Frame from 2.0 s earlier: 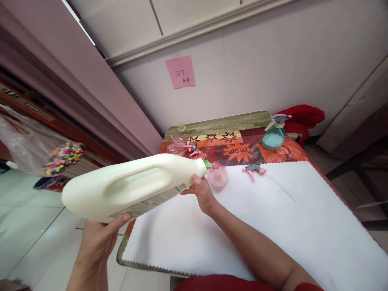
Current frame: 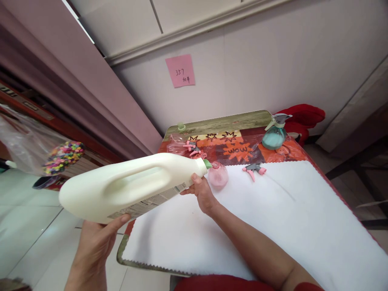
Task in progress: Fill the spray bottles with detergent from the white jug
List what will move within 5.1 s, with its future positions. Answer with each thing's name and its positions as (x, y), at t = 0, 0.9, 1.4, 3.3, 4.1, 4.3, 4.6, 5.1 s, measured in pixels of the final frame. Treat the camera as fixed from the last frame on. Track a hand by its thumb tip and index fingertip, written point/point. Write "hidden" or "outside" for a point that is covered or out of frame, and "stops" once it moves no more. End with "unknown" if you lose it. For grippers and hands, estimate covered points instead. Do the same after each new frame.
white detergent jug: (136, 186) (136, 186) (136, 186) (150, 185) stops
pink and grey spray head: (254, 169) (254, 169) (254, 169) (254, 169) (254, 169) (254, 169) (254, 169) (272, 141)
left hand: (131, 210)/(119, 188) (129, 211)/(118, 189) (129, 211)/(117, 188) (153, 213)/(152, 198) (181, 236)/(181, 221) (187, 222)/(186, 210) (212, 197)/(201, 183) (227, 183)/(211, 169)
right hand: (192, 174)/(182, 170) (192, 174)/(182, 170) (192, 174)/(182, 170) (141, 205)/(154, 171) (178, 183)/(183, 167) (247, 166)/(247, 168) (261, 174)/(262, 173) (265, 154)/(265, 155)

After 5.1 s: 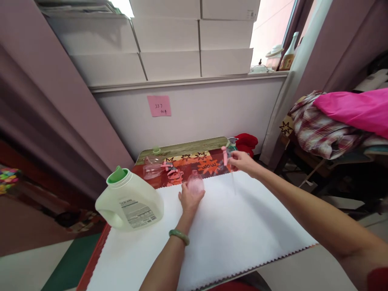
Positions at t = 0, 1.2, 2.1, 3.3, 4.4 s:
pink spray bottle body: (195, 185) (175, 212) (185, 216) (183, 218) (172, 220)
pink and grey spray head: (230, 153) (190, 167) (194, 164) (197, 169) (202, 171)
left hand: (205, 191)/(190, 182) (166, 221)/(171, 202) (168, 209)/(199, 216) (166, 208)/(194, 212) (162, 260)/(139, 223)
right hand: (227, 161)/(227, 162) (175, 178)/(171, 176) (188, 171)/(180, 180) (186, 172)/(182, 187) (190, 172)/(183, 186)

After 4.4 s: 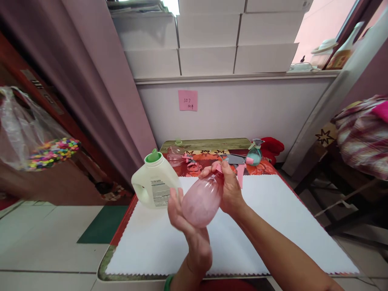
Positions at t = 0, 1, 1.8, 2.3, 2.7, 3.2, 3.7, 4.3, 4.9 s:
pink spray bottle body: (202, 200) (203, 196) (208, 209) (210, 200) (205, 194) (256, 167) (260, 168) (265, 168) (265, 168)
pink and grey spray head: (235, 162) (236, 161) (221, 163) (218, 162) (214, 162) (265, 151) (267, 151) stops
left hand: (194, 230)/(173, 196) (211, 205)/(202, 198) (191, 195)/(221, 208) (207, 208)/(207, 191) (205, 199)/(199, 187) (214, 207)/(211, 206) (204, 201)/(203, 199) (200, 205)/(202, 201) (200, 207)/(201, 201)
right hand: (224, 160)/(214, 172) (222, 159)/(213, 168) (217, 177)/(201, 175) (212, 168)/(209, 176) (204, 206)/(208, 181) (251, 169)/(261, 163) unknown

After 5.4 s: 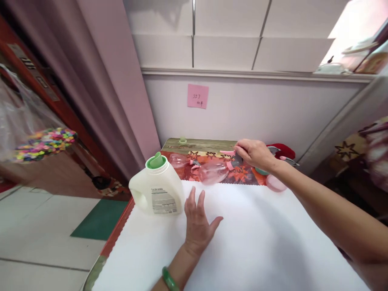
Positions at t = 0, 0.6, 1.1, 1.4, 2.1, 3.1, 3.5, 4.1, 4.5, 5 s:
white detergent jug: (158, 188) (158, 188) (158, 188) (158, 188) (158, 188) (158, 188) (158, 188) (160, 192) (167, 189) (141, 202)
pink spray bottle body: (213, 172) (226, 210) (242, 241) (230, 273) (214, 201) (218, 185) stops
pink and grey spray head: (235, 160) (249, 180) (261, 196) (279, 202) (253, 190) stops
left hand: (218, 213)/(203, 193) (223, 216)/(214, 198) (238, 251)/(225, 209) (213, 234)/(254, 281) (223, 213)/(208, 192) (225, 196)/(210, 177) (204, 223)/(194, 209) (154, 251)/(150, 246) (155, 230)/(150, 228) (136, 238)/(129, 216)
right hand: (235, 148)/(237, 154) (241, 201)/(234, 187) (247, 203)/(233, 208) (285, 214)/(266, 221) (252, 187)/(261, 195) (268, 195)/(264, 189) (224, 195)/(228, 174) (164, 204)/(174, 182) (172, 198)/(181, 181) (176, 211)/(169, 190)

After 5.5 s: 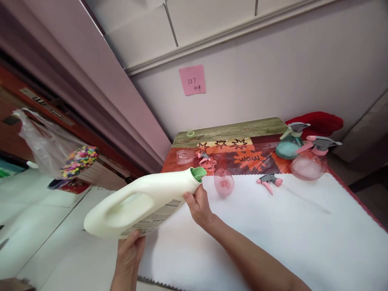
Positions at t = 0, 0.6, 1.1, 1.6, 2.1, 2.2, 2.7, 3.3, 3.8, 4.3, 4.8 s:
white detergent jug: (145, 203) (151, 192) (153, 189) (154, 188) (153, 187) (153, 187) (152, 186) stops
left hand: (139, 225)/(134, 213) (146, 212)/(136, 199) (149, 209)/(136, 193) (150, 208)/(136, 189) (149, 207)/(138, 192) (149, 207)/(138, 192) (148, 207)/(136, 192) (148, 207)/(136, 190) stops
right hand: (184, 193)/(185, 178) (196, 181)/(195, 169) (201, 177)/(198, 170) (202, 176)/(199, 170) (203, 176)/(200, 169) (203, 176)/(200, 169) stops

